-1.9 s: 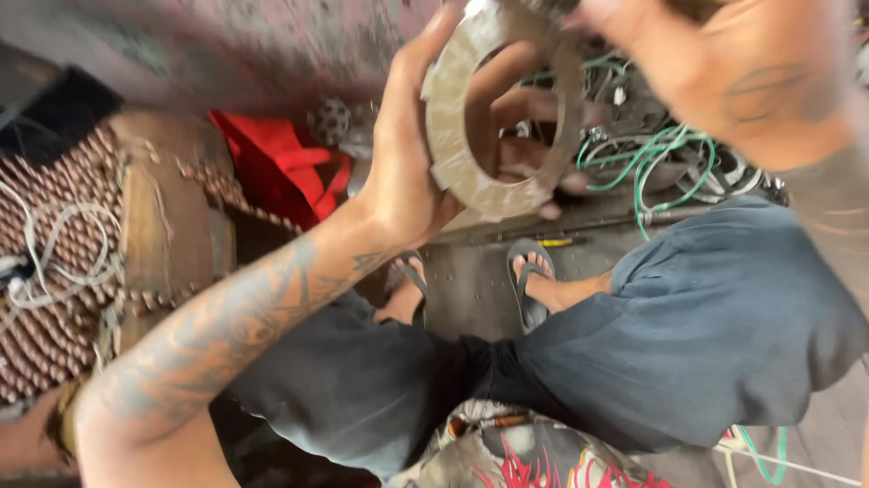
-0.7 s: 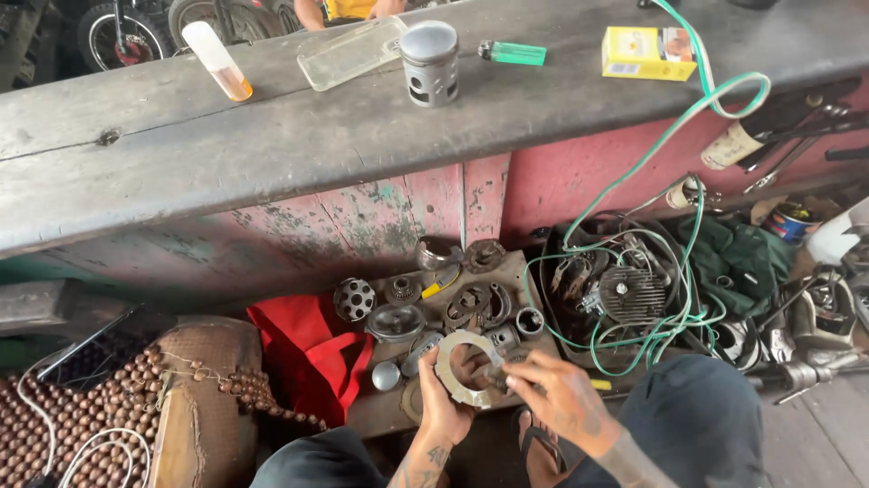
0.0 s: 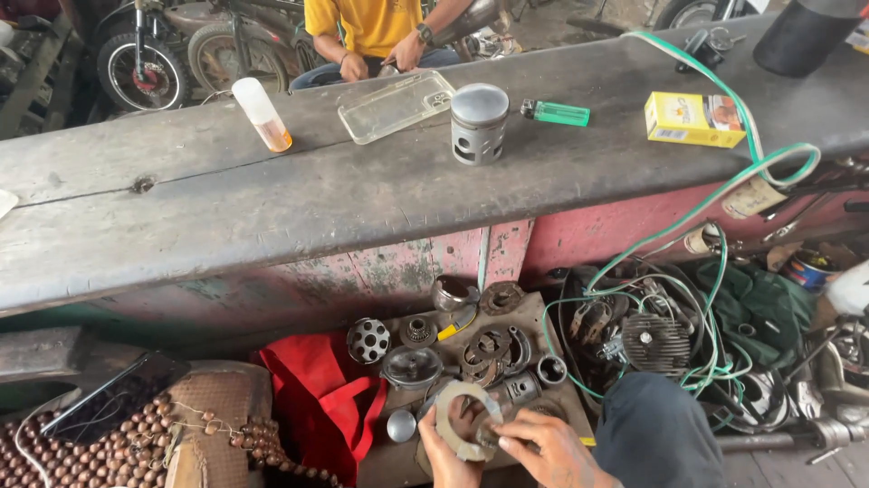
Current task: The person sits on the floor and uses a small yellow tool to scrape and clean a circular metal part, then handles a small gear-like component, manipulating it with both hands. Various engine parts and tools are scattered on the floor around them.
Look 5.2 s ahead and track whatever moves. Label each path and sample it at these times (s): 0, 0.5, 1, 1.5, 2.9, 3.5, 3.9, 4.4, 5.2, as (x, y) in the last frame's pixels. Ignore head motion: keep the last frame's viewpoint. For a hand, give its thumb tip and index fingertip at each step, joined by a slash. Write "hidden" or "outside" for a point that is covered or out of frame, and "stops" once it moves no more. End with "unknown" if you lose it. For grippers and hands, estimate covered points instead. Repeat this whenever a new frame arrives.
ring-shaped metal clutch plate: (468, 420) (446, 461) (502, 435) (515, 417) (489, 415) (480, 405) (476, 404) stops
small yellow-handled brush: (530, 436) (513, 454) (567, 467) (573, 445) (551, 430) (542, 436) (540, 435) (532, 437) (538, 425)
left hand: (436, 406)/(477, 385) (408, 450)/(444, 422) (474, 411)/(515, 393) (486, 391)/(531, 388) (459, 394)/(496, 392) (449, 382)/(486, 370) (441, 386)/(475, 379) stops
right hand: (503, 436)/(494, 425) (485, 466)/(470, 454) (545, 465)/(533, 445) (540, 453)/(532, 436) (521, 431)/(513, 418) (513, 433)/(508, 429) (512, 430)/(506, 428) (506, 433)/(500, 429) (507, 423)/(502, 421)

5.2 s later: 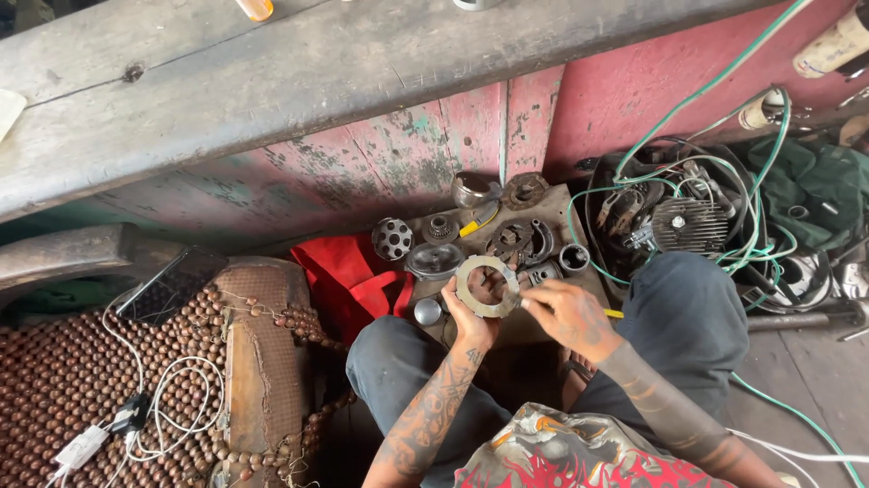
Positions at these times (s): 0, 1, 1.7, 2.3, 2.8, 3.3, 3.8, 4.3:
small yellow-handled brush: (554, 305) (546, 313) (554, 309) (552, 314) (564, 308) (563, 308) (555, 322) (556, 324)

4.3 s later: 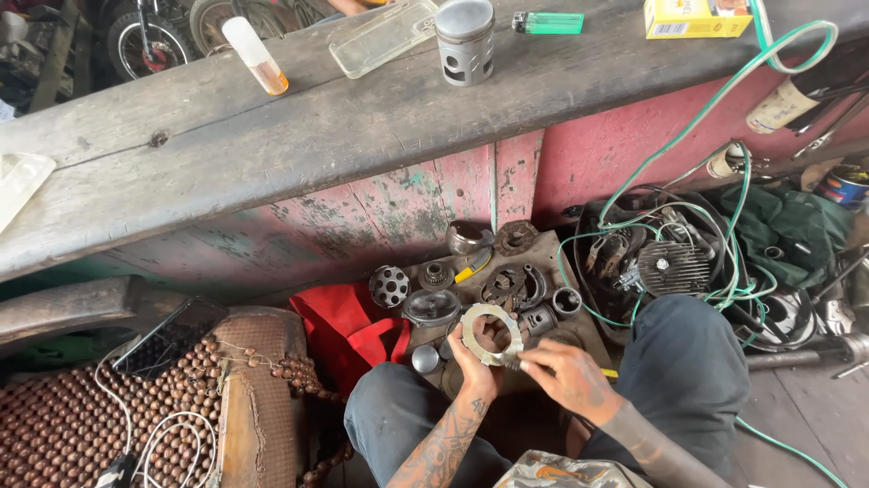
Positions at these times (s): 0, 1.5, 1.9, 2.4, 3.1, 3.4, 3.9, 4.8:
small yellow-handled brush: (553, 366) (553, 361) (563, 350) (549, 363) (547, 356) (552, 351) (534, 376) (544, 378)
left hand: (463, 325)/(499, 313) (461, 324)/(495, 312) (456, 317)/(485, 319) (456, 318)/(487, 316) (453, 324)/(483, 313) (458, 327)/(481, 315) (451, 334)/(469, 318) (465, 331)/(483, 314)
right hand: (525, 364)/(521, 353) (525, 356)/(523, 349) (532, 352)/(525, 348) (527, 358)/(521, 356) (518, 353)/(514, 351) (521, 348)/(517, 346) (513, 371)/(506, 367) (522, 376)/(514, 371)

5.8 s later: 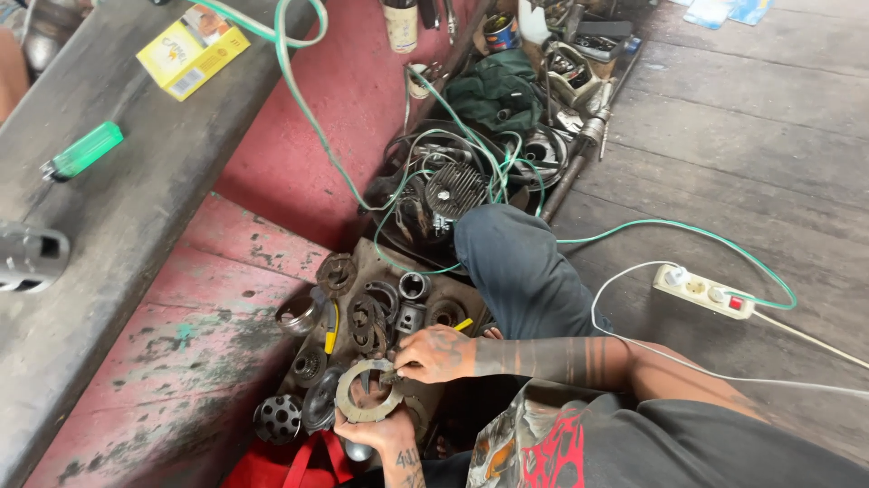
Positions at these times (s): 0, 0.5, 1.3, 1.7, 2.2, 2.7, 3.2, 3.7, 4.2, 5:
ring-shaped metal clutch plate: (369, 390) (340, 399) (326, 399) (340, 373) (336, 365) (342, 397) (352, 378) (351, 400) stops
small yellow-handled brush: (421, 355) (395, 358) (370, 381) (370, 387) (373, 342) (377, 378) (371, 364) (376, 356) (386, 350) (395, 355)
left hand: (337, 408)/(346, 376) (312, 429)/(321, 388) (292, 435)/(303, 396) (309, 404)/(317, 365) (315, 385)/(298, 359) (318, 422)/(304, 390) (327, 404)/(330, 379) (319, 430)/(335, 392) (329, 429)/(331, 397) (335, 429)/(339, 380)
right hand: (399, 375)/(398, 375) (371, 380)/(373, 380) (348, 413)/(350, 408) (347, 411)/(342, 413) (353, 361)/(353, 362) (365, 395)/(353, 393) (368, 386)/(357, 384) (373, 388)/(357, 384) (381, 379)/(376, 368) (393, 381)/(391, 373)

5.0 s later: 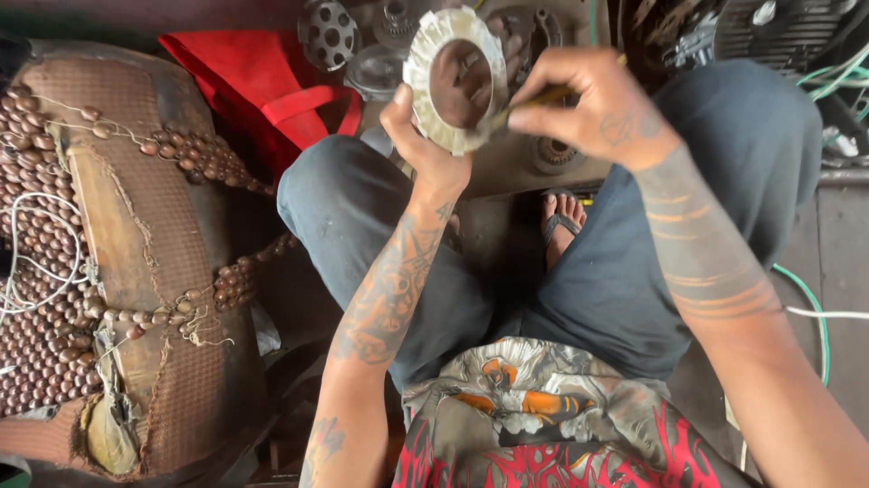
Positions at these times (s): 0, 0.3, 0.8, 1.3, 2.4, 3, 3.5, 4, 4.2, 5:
ring-shaped metal clutch plate: (456, 81) (455, 95) (440, 98) (458, 107) (465, 106) (463, 107) (459, 107) (439, 110) (439, 106) (431, 104)
small yellow-handled brush: (543, 98) (528, 123) (547, 104) (525, 133) (525, 130) (515, 140) (550, 100) (524, 133) (534, 105) (522, 110)
left hand: (403, 90)/(459, 46) (412, 102)/(455, 22) (382, 98)/(403, 46) (411, 117)/(448, 38) (415, 116)/(461, 50) (407, 114)/(452, 52) (406, 107)/(450, 49) (377, 100)/(429, 59) (380, 92)/(436, 49) (380, 96)/(433, 48)
right hand: (505, 122)/(514, 110) (494, 146)/(501, 137) (499, 126)/(505, 111) (487, 162)/(489, 151) (492, 152)/(500, 144) (488, 149)/(505, 146) (501, 121)/(523, 119) (489, 146)/(494, 143) (491, 127)/(496, 131) (485, 125)/(490, 132)

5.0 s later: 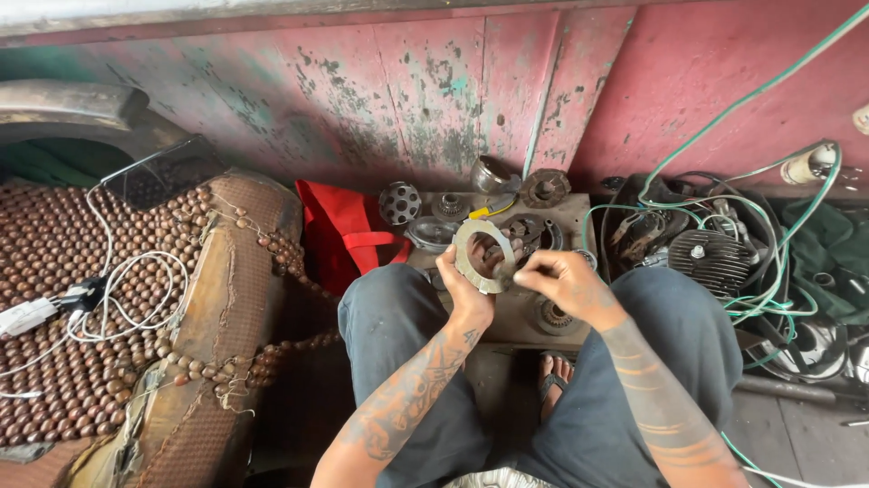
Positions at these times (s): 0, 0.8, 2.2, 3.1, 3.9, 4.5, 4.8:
small yellow-handled brush: (543, 271) (554, 268) (547, 282) (564, 259) (548, 277) (557, 278) (565, 269)
right hand: (517, 276)/(519, 281) (526, 272)/(527, 280) (525, 285)/(526, 283) (534, 269)/(534, 266) (519, 282)/(516, 283) (524, 284)/(521, 283) (531, 280)/(531, 278)

